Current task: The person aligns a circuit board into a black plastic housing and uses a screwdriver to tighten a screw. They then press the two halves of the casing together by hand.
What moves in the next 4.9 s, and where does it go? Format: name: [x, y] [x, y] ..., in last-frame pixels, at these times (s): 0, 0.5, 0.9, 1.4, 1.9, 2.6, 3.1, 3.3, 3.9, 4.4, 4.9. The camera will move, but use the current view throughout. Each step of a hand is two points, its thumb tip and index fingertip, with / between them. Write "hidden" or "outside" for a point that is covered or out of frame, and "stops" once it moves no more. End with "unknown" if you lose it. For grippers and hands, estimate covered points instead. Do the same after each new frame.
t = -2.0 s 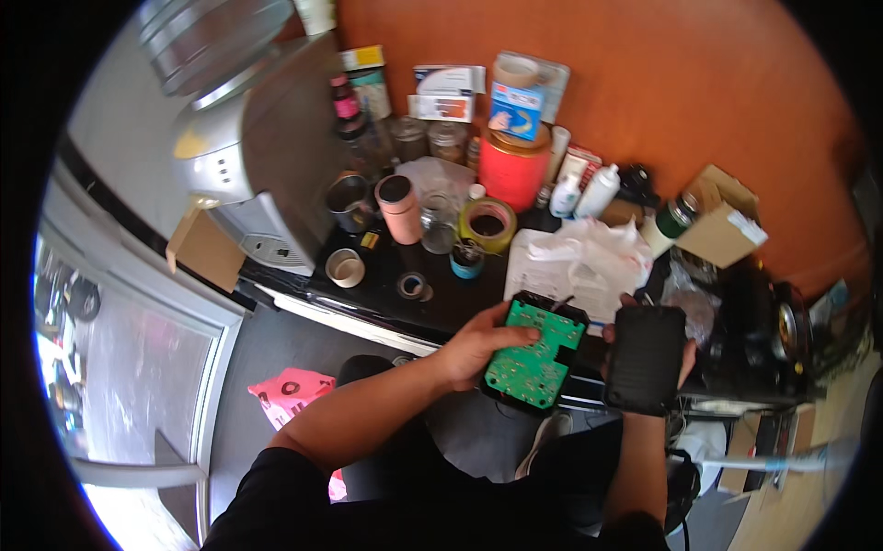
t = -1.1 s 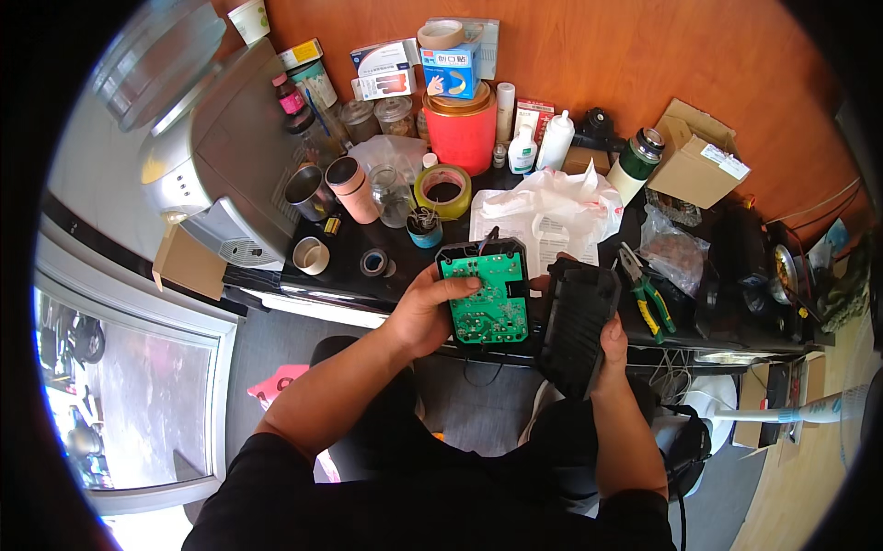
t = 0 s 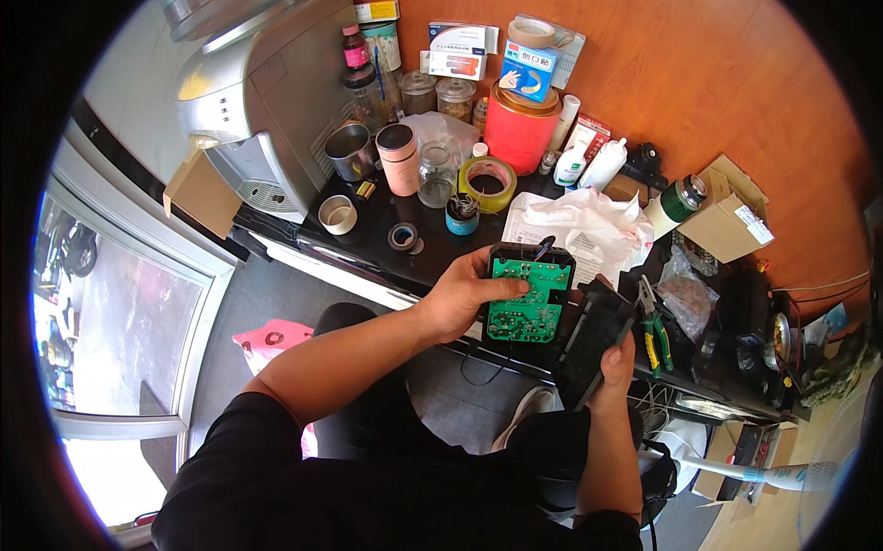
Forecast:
black plastic casing cover: [595, 343] [596, 344] [611, 337] [612, 334] [612, 338] [586, 334] [580, 332] [575, 331] [570, 326] [563, 325] [571, 332]
blue-handled screwdriver: hidden hidden hidden [659, 298] [661, 301] [622, 325] [607, 339] [605, 337] [601, 335] [591, 336] [598, 352]
left hand: [526, 290]/[534, 262] [525, 288]/[531, 261] [522, 290]/[530, 268] [517, 284]/[532, 272] [517, 285]/[532, 271] [517, 291]/[525, 264] [524, 300]/[530, 263] [525, 300]/[531, 265] [528, 301]/[525, 276] [530, 307]/[524, 280] [525, 297]/[540, 266]
right hand: [613, 353]/[596, 287] [629, 342]/[595, 292] [675, 319]/[616, 278] [665, 310]/[610, 278] [668, 314]/[606, 278] [571, 361]/[598, 282] [544, 360]/[603, 281] [544, 357]/[601, 283] [544, 337]/[596, 285] [532, 335]/[596, 284] [529, 360]/[607, 290]

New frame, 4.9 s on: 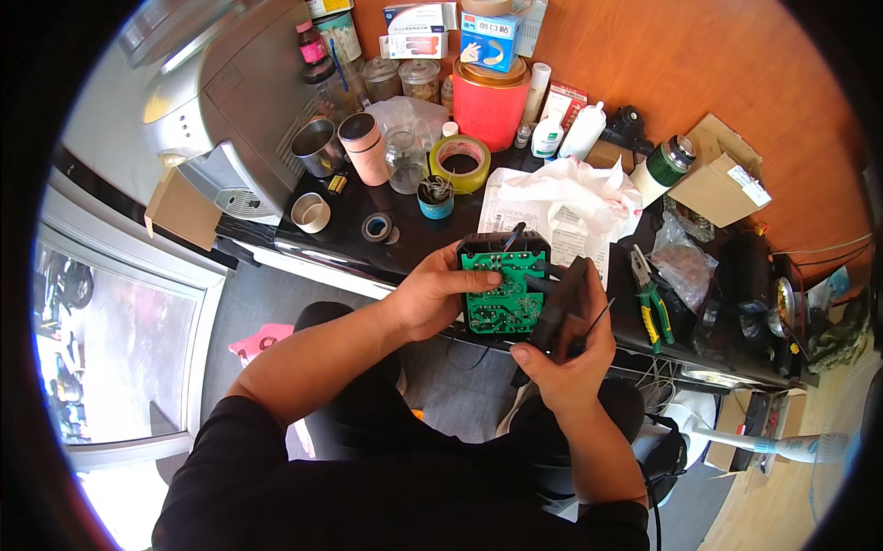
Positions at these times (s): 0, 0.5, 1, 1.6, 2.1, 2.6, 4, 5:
black housing with green circuit board: [504, 287] [510, 294] [511, 295] [511, 292] [514, 281] [503, 288] [481, 297] [467, 331]
black plastic casing cover: [555, 314] [562, 323] [561, 318] [554, 312] [550, 309] [601, 316] [561, 343] [497, 363]
blue-handled screwdriver: [586, 333] [593, 342] [590, 338] [583, 331] [577, 331] hidden [598, 356] [526, 382]
left hand: [501, 279]/[517, 245] [509, 286]/[525, 251] [507, 289]/[523, 251] [514, 299]/[520, 255] [518, 300]/[512, 254] [501, 260]/[507, 261] [487, 271]/[502, 253] [494, 309]/[497, 293]
right hand: [510, 348]/[593, 264] [517, 356]/[600, 270] [516, 347]/[597, 268] [509, 339]/[592, 266] [501, 339]/[591, 265] [646, 297]/[603, 256] [546, 382]/[582, 285] [515, 402]/[491, 341]

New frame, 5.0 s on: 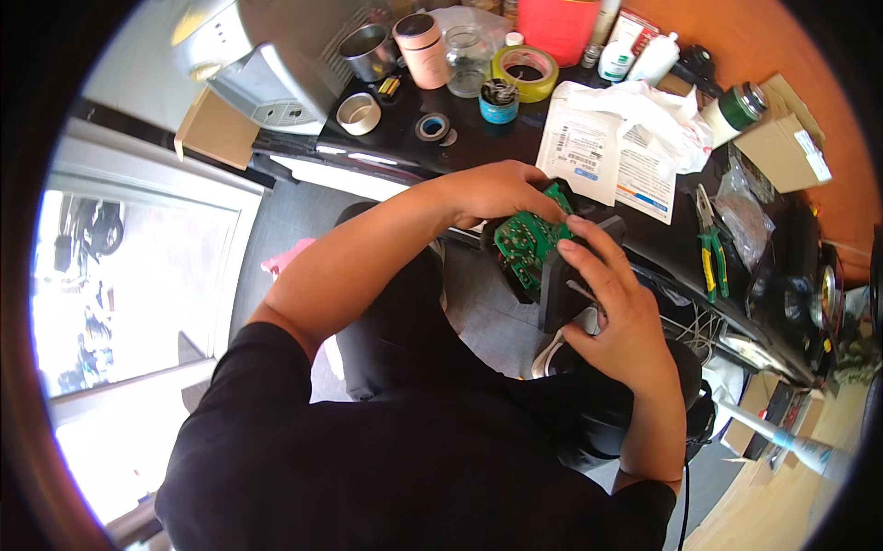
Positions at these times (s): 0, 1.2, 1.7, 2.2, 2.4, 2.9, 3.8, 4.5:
black housing with green circuit board: [527, 241] [527, 302] [529, 301] [521, 310] [524, 304] [513, 313] [581, 255] [587, 250]
black plastic casing cover: [563, 274] [548, 299] [551, 301] [546, 309] [549, 306] [548, 313] [591, 257] [596, 250]
blue-handled screwdriver: [593, 300] [575, 298] [578, 300] [559, 308] [569, 304] [556, 313] [643, 259] [646, 243]
left hand: [561, 217]/[561, 205] [559, 267]/[565, 275] [568, 265]/[569, 278] [561, 280]/[570, 286] [564, 276]/[573, 283] [584, 252]/[578, 284] [600, 218]/[598, 205] [612, 220]/[593, 200]
right hand: [575, 324]/[561, 245] [563, 337]/[539, 257] [572, 341]/[544, 260] [572, 346]/[537, 273] [571, 343]/[540, 266] [564, 354]/[532, 279] [613, 252]/[624, 230] [619, 235]/[643, 212]

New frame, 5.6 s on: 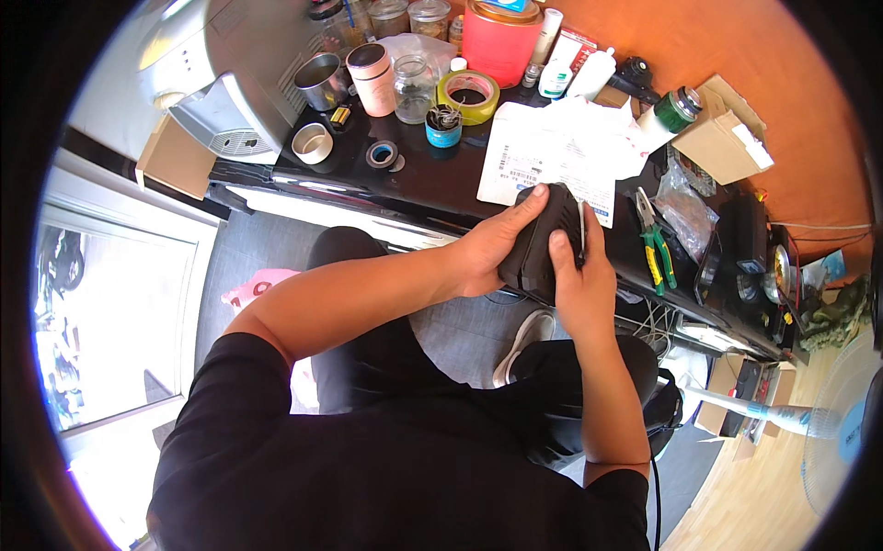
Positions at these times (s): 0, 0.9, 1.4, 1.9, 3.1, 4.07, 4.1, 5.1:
black housing with green circuit board: [530, 251] [547, 251] [549, 251] [543, 250] [537, 233] [540, 229] [540, 227] [537, 215]
black plastic casing cover: [557, 244] [564, 249] [578, 250] [570, 245] [650, 238] [650, 235] [653, 236] [659, 258]
blue-handled screwdriver: [582, 234] [594, 244] [601, 250] [597, 234] [669, 227] [677, 226] [678, 227] hidden
left hand: [541, 185]/[569, 218] [547, 200]/[565, 191] [571, 230]/[563, 198] [555, 203]/[559, 206] [534, 207]/[548, 204] [536, 204]/[547, 180] [535, 202]/[546, 179] [532, 189]/[541, 172]
right hand: [554, 235]/[590, 208] [542, 273]/[608, 210] [542, 263]/[605, 212] [546, 248]/[605, 209] [638, 216]/[663, 206] [631, 222]/[684, 210] [634, 221]/[684, 208] [701, 250]/[654, 204]

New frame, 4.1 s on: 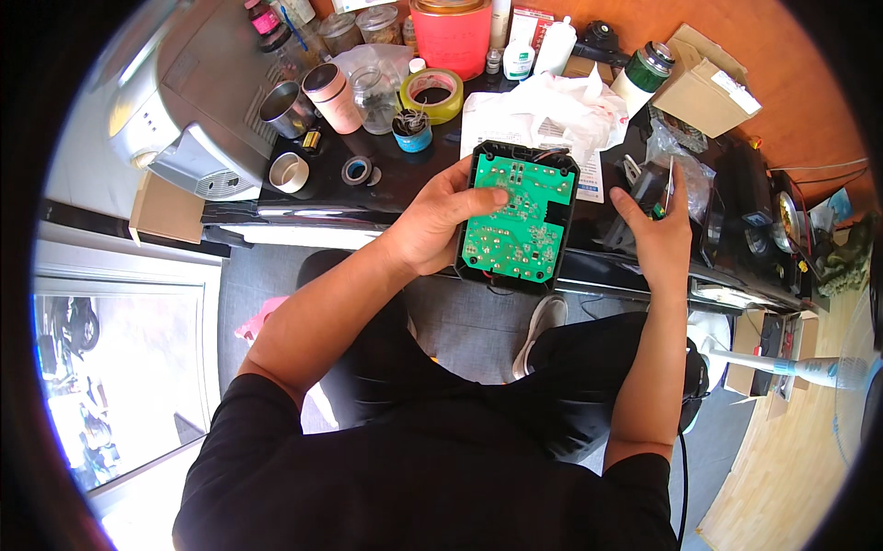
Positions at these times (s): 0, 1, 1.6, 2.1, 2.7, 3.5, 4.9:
black housing with green circuit board: [517, 218] [513, 206] [513, 198] [504, 188] [502, 175] [498, 171] [506, 179]
black plastic casing cover: [640, 205] [644, 232] [662, 192] [628, 175] [623, 173] [599, 164] [599, 164]
blue-handled screwdriver: [669, 190] hidden [694, 181] [648, 173] [643, 161] [610, 170] [574, 207]
left hand: [506, 193]/[517, 166] [500, 181]/[511, 159] [502, 175]/[505, 150] [489, 165]/[494, 149] [479, 148]/[495, 151] [477, 147]/[492, 147] [490, 154]/[500, 144]
right hand: [621, 192]/[673, 169] [694, 213]/[637, 171] [643, 180]/[687, 158] [611, 196]/[658, 155] [608, 171]/[658, 152] [619, 185]/[623, 170] [598, 202]/[602, 178]

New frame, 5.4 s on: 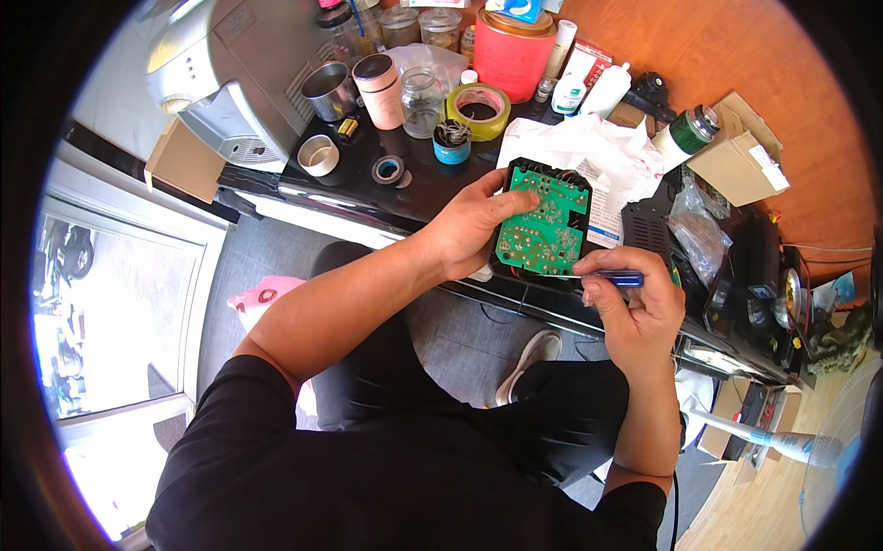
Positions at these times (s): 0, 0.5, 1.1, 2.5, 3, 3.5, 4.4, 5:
blue-handled screwdriver: [586, 278] [604, 282] [584, 289] [603, 269] [615, 278] [610, 286] [600, 300] [600, 315]
right hand: [587, 282]/[600, 261] [623, 287]/[643, 260] [576, 293]/[613, 275] [632, 261]/[641, 252] [638, 274]/[653, 265] [628, 276]/[651, 262] [605, 297]/[642, 295] [595, 303]/[628, 309]

